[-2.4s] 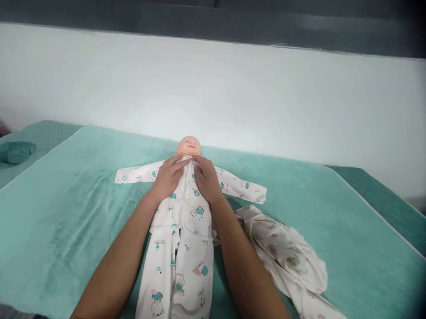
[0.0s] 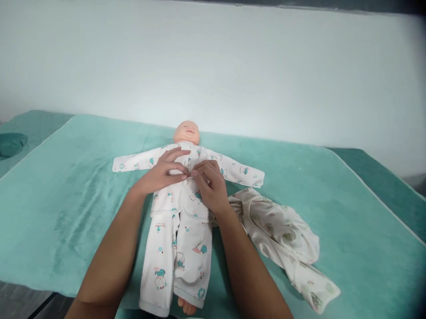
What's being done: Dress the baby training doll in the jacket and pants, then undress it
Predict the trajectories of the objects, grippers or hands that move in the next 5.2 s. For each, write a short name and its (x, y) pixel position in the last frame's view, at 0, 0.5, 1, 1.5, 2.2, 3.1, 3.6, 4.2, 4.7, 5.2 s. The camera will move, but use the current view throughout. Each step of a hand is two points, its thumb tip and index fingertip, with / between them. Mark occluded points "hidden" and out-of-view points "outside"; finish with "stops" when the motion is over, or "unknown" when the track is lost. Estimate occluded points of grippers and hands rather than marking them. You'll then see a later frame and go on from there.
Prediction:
cream baby jacket with olive print: (290, 244) (290, 244) (290, 244) (290, 244) (290, 244) (290, 244) (290, 244) (290, 244) (290, 244) (336, 240)
cream baby pants with olive print: (248, 207) (248, 207) (248, 207) (248, 207) (248, 207) (248, 207) (248, 207) (248, 207) (248, 207) (272, 244)
left hand: (187, 175)/(189, 177) (186, 186)/(186, 186) (182, 185)/(181, 186) (183, 185)/(181, 187) (182, 186)/(180, 188) (186, 188)/(181, 188) (190, 186)/(183, 183) (188, 169)/(174, 178) (171, 161)/(171, 157) (125, 159)/(131, 149)
right hand: (194, 171)/(194, 180) (187, 178)/(191, 185) (189, 185)/(185, 182) (184, 185)/(183, 181) (181, 185)/(184, 181) (189, 183)/(186, 176) (191, 179)/(186, 179) (217, 160)/(215, 164) (220, 206)/(220, 185) (255, 209)/(245, 194)

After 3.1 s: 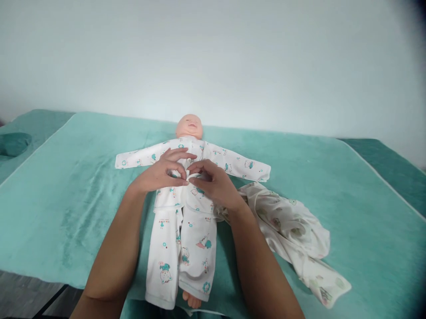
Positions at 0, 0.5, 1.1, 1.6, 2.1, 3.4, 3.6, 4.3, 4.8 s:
cream baby jacket with olive print: (298, 237) (298, 237) (298, 237) (298, 237) (349, 232) (337, 227) stops
cream baby pants with olive print: (254, 200) (254, 200) (254, 200) (254, 200) (281, 239) (293, 216) stops
left hand: (189, 184)/(184, 184) (192, 181)/(186, 179) (190, 164)/(176, 174) (173, 157)/(173, 152) (126, 156)/(133, 146) (157, 150)/(166, 143) (155, 147)/(160, 143) (153, 144)/(155, 149) (152, 145)/(156, 150)
right hand: (191, 179)/(188, 171) (193, 175)/(188, 175) (219, 154)/(218, 158) (224, 202)/(223, 180) (260, 204)/(249, 189) (228, 154)/(217, 148) (223, 148)/(215, 141) (172, 154)/(171, 148) (165, 155)/(165, 151)

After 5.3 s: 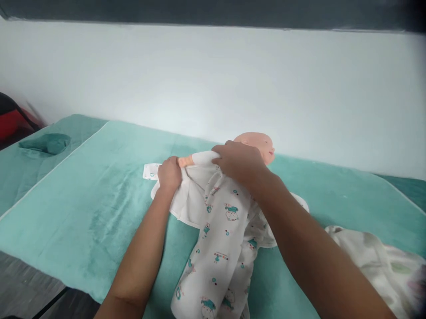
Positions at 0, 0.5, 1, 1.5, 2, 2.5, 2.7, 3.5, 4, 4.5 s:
baby training doll: (234, 202) (215, 199) (217, 200) (217, 200) (210, 197) (203, 192) (199, 192) (208, 199) stops
white baby jacket with teal print: (200, 195) (210, 193) (217, 197) (240, 200) (248, 205) (243, 204) (239, 203) (235, 199) stops
white baby pants with teal print: (220, 253) (220, 253) (220, 253) (220, 253) (220, 253) (220, 253) (220, 253) (211, 243) (213, 255) (213, 261)
left hand: (175, 161)/(180, 163) (180, 156)/(184, 153) (181, 157)/(186, 157) (235, 182)/(240, 181) (251, 182)/(250, 180) (238, 171)/(244, 164) (230, 166)/(239, 159) (208, 170)/(207, 167) (218, 178)/(209, 189) (215, 178)/(199, 192)
right hand: (216, 159)/(217, 158) (186, 161)/(185, 158) (257, 186)/(250, 173) (262, 181)/(255, 174) (265, 182)/(260, 171) (271, 187)/(267, 177) (273, 185)/(273, 177) (224, 189)/(224, 170) (220, 193)/(222, 176) (223, 193)/(238, 204)

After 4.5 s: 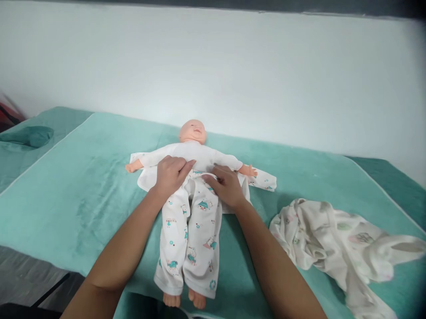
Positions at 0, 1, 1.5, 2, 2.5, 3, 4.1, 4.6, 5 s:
white baby pants with teal print: (190, 233) (188, 244) (186, 252) (188, 260) (186, 309) hidden hidden (125, 262) (121, 264)
left hand: (193, 162)/(180, 175) (170, 223)/(166, 211) (174, 254)/(166, 233) (175, 295)/(176, 251) (171, 305)/(162, 275) unknown
right hand: (202, 175)/(216, 185) (205, 221)/(214, 222) (203, 240)/(211, 239) (196, 304)/(209, 240) (198, 306)/(210, 289) outside unknown

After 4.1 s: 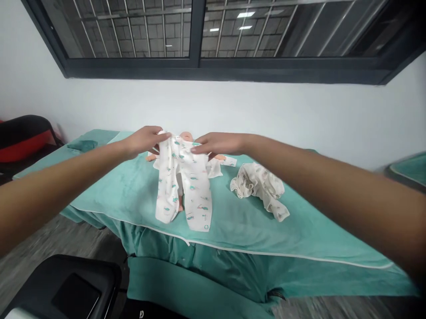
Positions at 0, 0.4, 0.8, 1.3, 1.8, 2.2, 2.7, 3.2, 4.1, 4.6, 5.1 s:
baby training doll: (186, 155) (186, 155) (186, 161) (164, 147) (145, 147) stops
white baby jacket with teal print: (213, 166) (213, 166) (213, 166) (213, 166) (213, 166) (195, 167) (195, 165) (185, 145) (135, 202) (91, 253) hidden
white baby pants with teal print: (183, 177) (157, 183) (156, 183) (156, 183) (156, 183) (154, 180) (162, 184) (178, 151) (126, 212) (86, 259) hidden
left hand: (174, 135)/(169, 141) (157, 173)/(151, 160) (181, 164)/(182, 166) (161, 143)/(165, 149) (141, 149)/(141, 146) (156, 170)/(165, 170) (171, 172)/(178, 169) (177, 146)/(177, 139) unknown

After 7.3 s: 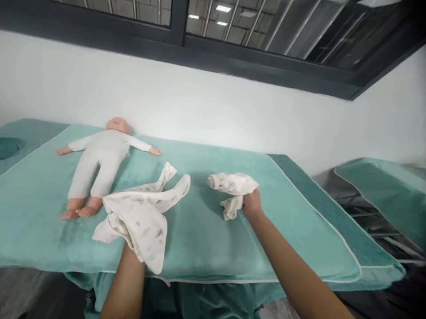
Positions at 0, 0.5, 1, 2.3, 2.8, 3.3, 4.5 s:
cream baby jacket with olive print: hidden (172, 193) (194, 195) (186, 233) (184, 221) (196, 209) (181, 181)
cream baby pants with olive print: (232, 190) (254, 204) (278, 220) stops

